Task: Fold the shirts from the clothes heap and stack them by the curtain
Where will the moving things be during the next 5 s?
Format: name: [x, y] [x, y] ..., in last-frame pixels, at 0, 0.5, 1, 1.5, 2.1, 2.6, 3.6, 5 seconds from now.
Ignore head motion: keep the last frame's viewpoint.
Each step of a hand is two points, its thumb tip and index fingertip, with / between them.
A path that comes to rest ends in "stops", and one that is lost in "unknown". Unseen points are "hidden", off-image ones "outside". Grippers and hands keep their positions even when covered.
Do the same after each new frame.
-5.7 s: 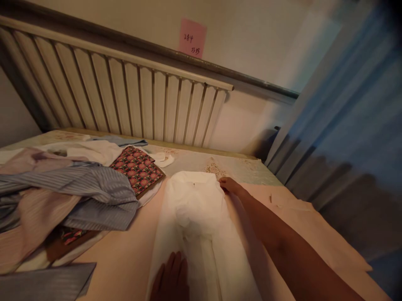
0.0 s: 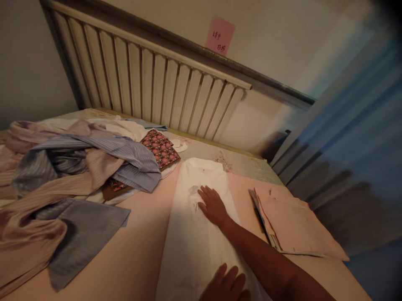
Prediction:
white shirt: [204, 232] [204, 233] [204, 231] [204, 232] [204, 231] [204, 231] [210, 256] [219, 272]
left hand: [247, 300]/[246, 290] outside/[246, 290] outside/[246, 290] outside/[245, 289] outside/[246, 290] outside/[246, 289] outside outside
right hand: [200, 203]/[198, 191] [201, 201]/[200, 190] [204, 199]/[201, 189] [204, 198]/[201, 190] [204, 199]/[200, 190] [203, 199]/[200, 191] [210, 229]/[208, 210] outside

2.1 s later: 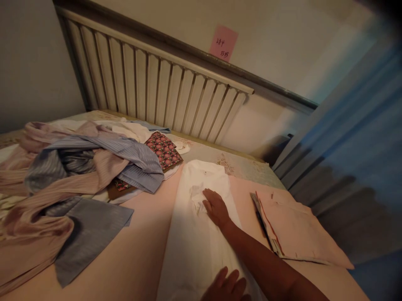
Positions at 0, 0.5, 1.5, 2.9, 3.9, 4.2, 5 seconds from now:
white shirt: [205, 233] [205, 233] [211, 258] [220, 275] [219, 278] [218, 273] [227, 284]
left hand: outside/[247, 294] outside/[247, 294] outside outside outside outside outside
right hand: [205, 201]/[202, 192] [205, 201]/[202, 192] [212, 231]/[209, 212] outside outside outside outside

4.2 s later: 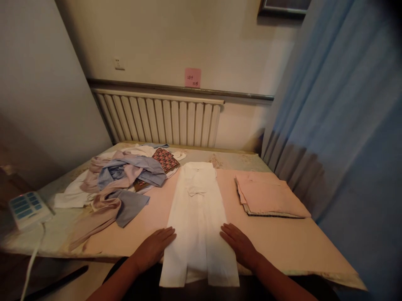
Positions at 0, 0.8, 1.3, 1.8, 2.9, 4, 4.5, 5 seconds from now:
white shirt: [199, 221] [201, 222] [205, 230] [202, 209] [204, 220] stops
left hand: [163, 246]/[177, 235] [175, 255]/[186, 239] [185, 266]/[193, 258] [183, 215]/[186, 223] [179, 240]/[178, 241] [172, 241]/[175, 238] stops
right hand: [231, 243]/[221, 234] [230, 252]/[220, 238] [237, 259]/[228, 255] [223, 213]/[222, 217] [238, 240]/[235, 234] [242, 240]/[240, 233] stops

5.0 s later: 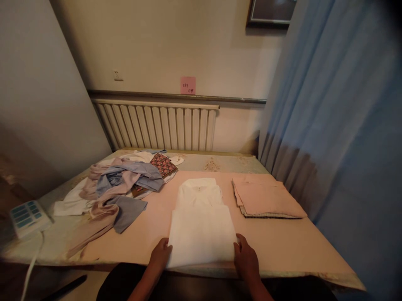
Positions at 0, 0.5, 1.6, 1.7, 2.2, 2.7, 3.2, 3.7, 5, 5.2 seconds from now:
left hand: [169, 246]/[172, 243] [169, 246]/[172, 243] [186, 232]/[185, 220] [198, 228]/[198, 216] [207, 228]/[207, 214] [207, 227]/[208, 214] [194, 233]/[193, 218] [192, 234]/[191, 221] unknown
right hand: [238, 243]/[237, 235] [238, 243]/[237, 236] [238, 243]/[237, 235] [238, 243]/[237, 235] [240, 239]/[239, 231] [212, 225]/[209, 215] [216, 227]/[216, 217] [200, 242]/[202, 228] [212, 242]/[213, 229] [212, 242]/[213, 229]

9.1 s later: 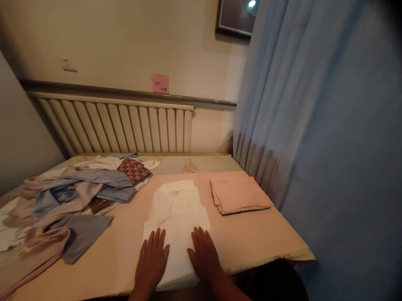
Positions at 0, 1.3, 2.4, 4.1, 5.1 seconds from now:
white shirt: [177, 228] [177, 228] [168, 221] stops
left hand: [166, 246]/[164, 231] [166, 246]/[164, 232] [158, 224]/[157, 215] [160, 223]/[158, 215] [160, 222]/[158, 214]
right hand: [190, 249]/[191, 233] [190, 249]/[191, 234] [185, 219]/[185, 216] [159, 191]/[164, 193] [164, 189]/[165, 192]

